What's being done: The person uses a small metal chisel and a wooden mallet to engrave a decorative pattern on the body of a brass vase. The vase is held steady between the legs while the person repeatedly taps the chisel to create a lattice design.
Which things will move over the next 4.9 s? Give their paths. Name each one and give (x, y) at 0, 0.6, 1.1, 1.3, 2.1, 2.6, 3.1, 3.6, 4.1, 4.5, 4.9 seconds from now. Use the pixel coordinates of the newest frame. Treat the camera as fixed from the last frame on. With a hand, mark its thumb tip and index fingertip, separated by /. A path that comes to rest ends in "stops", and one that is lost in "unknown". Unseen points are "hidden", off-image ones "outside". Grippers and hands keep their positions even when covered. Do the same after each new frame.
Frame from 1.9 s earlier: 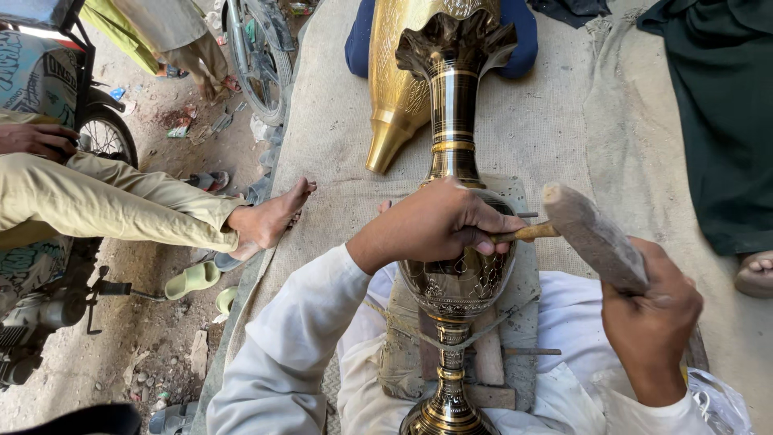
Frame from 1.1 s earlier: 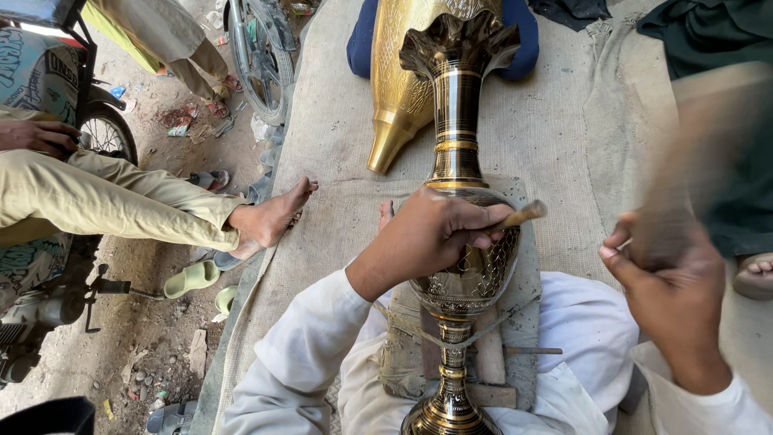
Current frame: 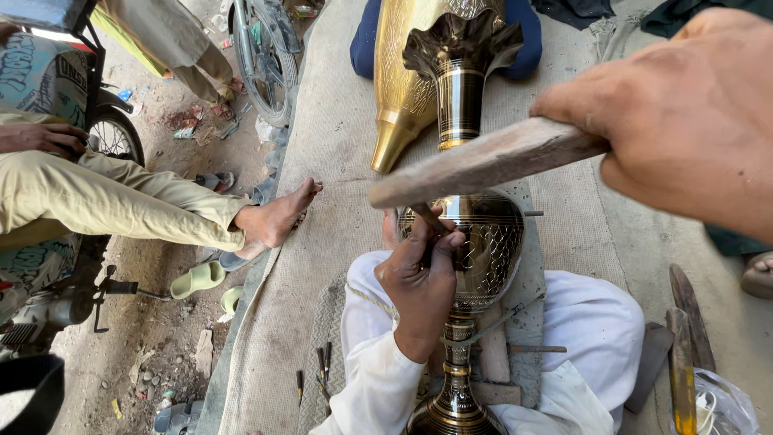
small metal chisel: (431, 221) (446, 213) (444, 221) (447, 224) (520, 227) (519, 224) (481, 214) (444, 221) (428, 239) (438, 241) (444, 228)
flat wooden mallet stick: (513, 155) (538, 70) (538, 79) (540, 138) (564, 230) (619, 228) (572, 183) (533, 136) (477, 122) (535, 163) (556, 160)
left hand: (449, 232)/(433, 202) (459, 230)/(451, 206) (455, 234)/(445, 207) (455, 235)/(444, 206) (482, 242)/(528, 216) (487, 244)/(524, 216) (460, 236)/(481, 206) (451, 238)/(445, 204) (444, 246)/(425, 217) (452, 245)/(436, 216) (456, 239)/(433, 205)
right hand: (592, 128)/(544, 91) (606, 137)/(558, 111) (619, 144)/(587, 110) (662, 153)/(592, 122) (594, 264)/(591, 228) (629, 254)/(635, 226) (639, 208)/(618, 172) (602, 152)/(560, 125) (604, 150)/(539, 111) (639, 159)/(585, 137) (601, 150)/(552, 126)

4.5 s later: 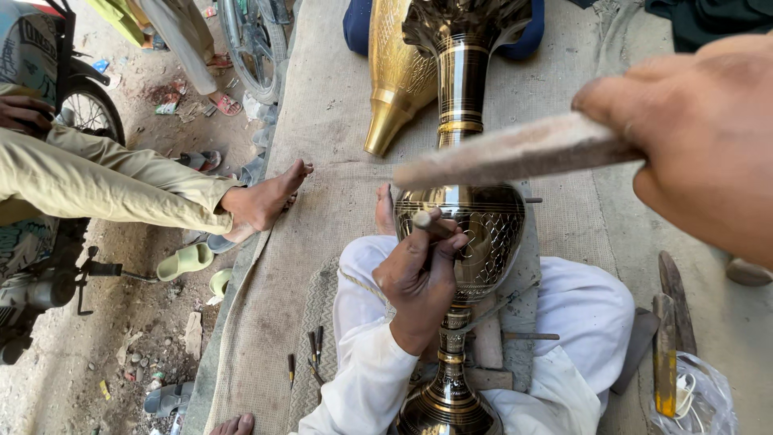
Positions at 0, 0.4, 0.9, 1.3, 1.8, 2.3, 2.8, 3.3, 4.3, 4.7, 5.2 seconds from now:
small metal chisel: (435, 227) (442, 214) (440, 212) (448, 203) (486, 205) (520, 239) (520, 256) (524, 276) (372, 157) (365, 157) (356, 157)
flat wooden mallet stick: (537, 147) (560, 145) (537, 143) (555, 157) (608, 159) (639, 256) (578, 286) (578, 301) (499, 226) (499, 223) (515, 239)
left hand: (449, 232)/(433, 202) (453, 225)/(431, 190) (448, 222)/(434, 189) (452, 216)/(452, 192) (466, 225)/(489, 195) (471, 244)/(517, 229) (485, 260)/(525, 248) (489, 271)/(525, 269) (383, 142)/(378, 122) (372, 143)/(369, 123) (370, 147)/(360, 130)
right hand: (646, 145)/(591, 121) (609, 135)/(558, 109) (603, 145)/(558, 107) (639, 166)/(590, 130) (628, 213)/(622, 169) (595, 279)/(607, 260) (575, 296)/(592, 292) (572, 294)/(594, 289) (476, 280)/(501, 249) (477, 278)/(497, 255) (482, 277)/(494, 273)

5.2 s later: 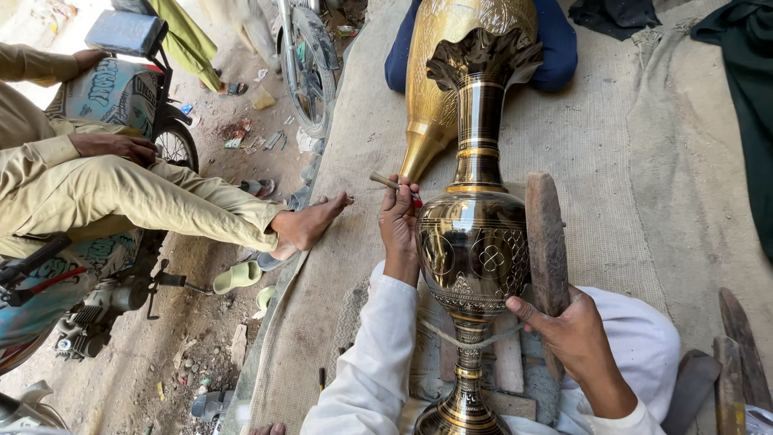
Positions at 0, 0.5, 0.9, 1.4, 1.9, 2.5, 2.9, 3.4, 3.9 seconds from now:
small metal chisel: (390, 184) (381, 183) (376, 189) (461, 187) (468, 191) (509, 194) (528, 206) (550, 240) (479, 184)
flat wooden mallet stick: (547, 266) (550, 216) (544, 219) (623, 219) (585, 87) (612, 155) (716, 184) (654, 272) (606, 227)
left hand: (402, 175)/(394, 159) (395, 179)/(383, 162) (393, 187)/(379, 171) (481, 217)/(452, 170) (485, 216)/(466, 180) (503, 217)/(514, 180) (504, 223)/(538, 195) (516, 247)/(558, 232) (489, 214)/(474, 171)
right hand: (511, 303)/(525, 301) (523, 263)/(536, 243) (518, 270)/(529, 240) (586, 255)/(595, 232) (613, 164)/(609, 138) (652, 204)/(640, 168) (647, 245)/(670, 219) (624, 282)/(644, 277) (643, 244)/(621, 207)

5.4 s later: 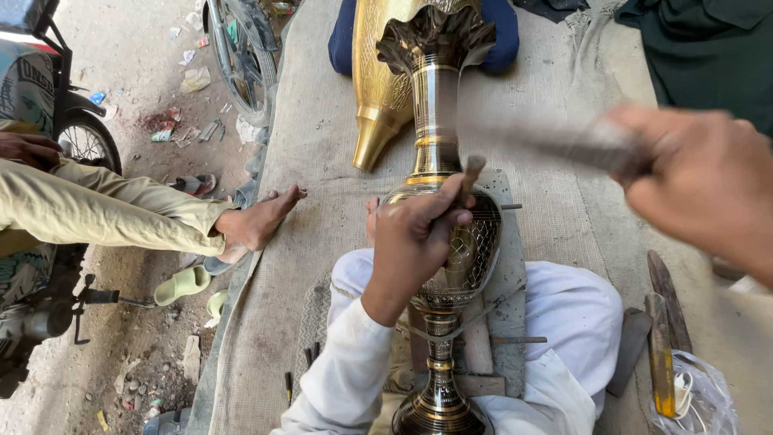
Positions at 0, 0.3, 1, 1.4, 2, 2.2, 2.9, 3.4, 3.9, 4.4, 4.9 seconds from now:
small metal chisel: (467, 184) (497, 201) (488, 188) (457, 178) (431, 201) (418, 207) (479, 205) (506, 237) (447, 194) (451, 198) (417, 219)
flat wooden mallet stick: (562, 143) (596, 185) (611, 233) (563, 169) (521, 146) (504, 146) (570, 164) (699, 244) (575, 229) (569, 99) (502, 128)
left hand: (451, 212)/(467, 179) (475, 222)/(498, 191) (465, 215)/(486, 190) (460, 209)/(457, 166) (437, 222)/(431, 187) (436, 222)/(420, 192) (464, 229)/(476, 194) (466, 246)/(502, 233) (453, 220)/(456, 181) (452, 223)/(453, 189) (434, 230)/(418, 202)
right hand: (627, 174)/(600, 143) (602, 223)/(612, 195) (571, 273)/(587, 254) (591, 216)/(590, 184) (603, 150)/(565, 118) (580, 134)/(549, 110) (620, 192)/(605, 166) (596, 262)/(617, 252) (593, 265)/(593, 243) (593, 169)/(580, 137) (585, 141)/(544, 110)

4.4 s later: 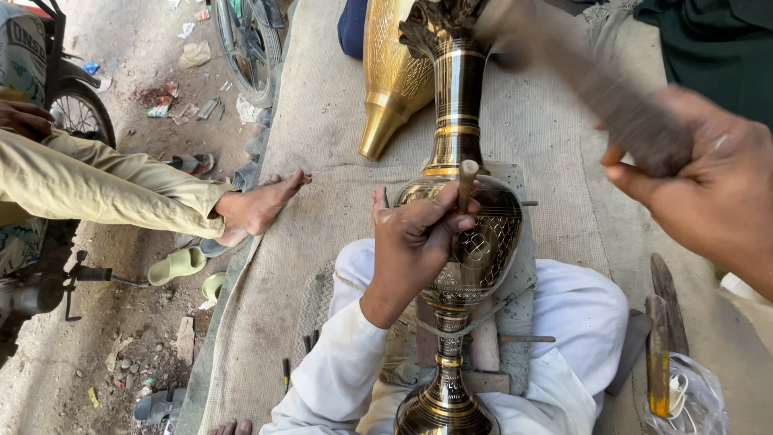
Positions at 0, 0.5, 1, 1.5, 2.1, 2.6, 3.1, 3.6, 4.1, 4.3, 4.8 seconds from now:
small metal chisel: (465, 191) (429, 211) (437, 212) (495, 214) (522, 269) (452, 215) (439, 215) (432, 224) (442, 229) (465, 224) (523, 263)
flat wooden mallet stick: (598, 94) (526, 121) (522, 156) (705, 149) (669, 339) (568, 228) (531, 160) (531, 149) (555, 135) (620, 151) (634, 314)
left hand: (464, 217)/(469, 182) (445, 223)/(431, 193) (446, 225)/(438, 193) (471, 237)/(493, 206) (478, 271)/(513, 261) (450, 235)/(455, 200) (444, 229)/(443, 197) (451, 236)/(430, 204) (449, 235)/(446, 214) (452, 240)/(465, 213) (474, 271)/(516, 258)
right hand: (616, 169)/(605, 135) (614, 140)/(573, 105) (636, 148)/(572, 111) (642, 224)/(647, 196) (607, 301)/(624, 304) (623, 263)/(613, 230) (613, 149)/(574, 109) (613, 159)/(582, 121) (656, 176)/(597, 140) (646, 201)/(633, 174) (601, 300)/(624, 292)

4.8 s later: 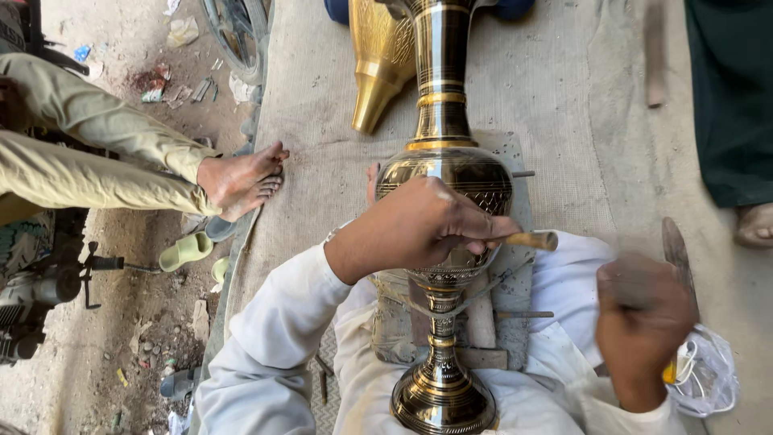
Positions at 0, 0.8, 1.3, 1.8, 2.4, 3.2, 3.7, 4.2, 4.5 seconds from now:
small metal chisel: (519, 238) (509, 280) (497, 211) (513, 252) (511, 254) (431, 212) (479, 219) (500, 258) (511, 227)
flat wooden mallet stick: (640, 284) (656, 372) (587, 286) (528, 253) (596, 312) (604, 120) (617, 187) (573, 301) (542, 250)
left hand: (468, 247)/(511, 233) (471, 270)/(509, 274) (486, 242)/(520, 210) (466, 260)/(518, 246) (456, 253)/(515, 245) (433, 224)/(426, 191) (438, 234)/(476, 203) (436, 254)/(502, 244) (454, 238)/(511, 221)
right hand: (606, 271)/(629, 262) (575, 289)/(604, 290) (547, 290)/(574, 281) (533, 290)/(554, 267) (561, 294)/(588, 285) (603, 191)/(605, 145) (629, 223)/(621, 199) (579, 296)/(598, 297) (542, 289)/(553, 271)

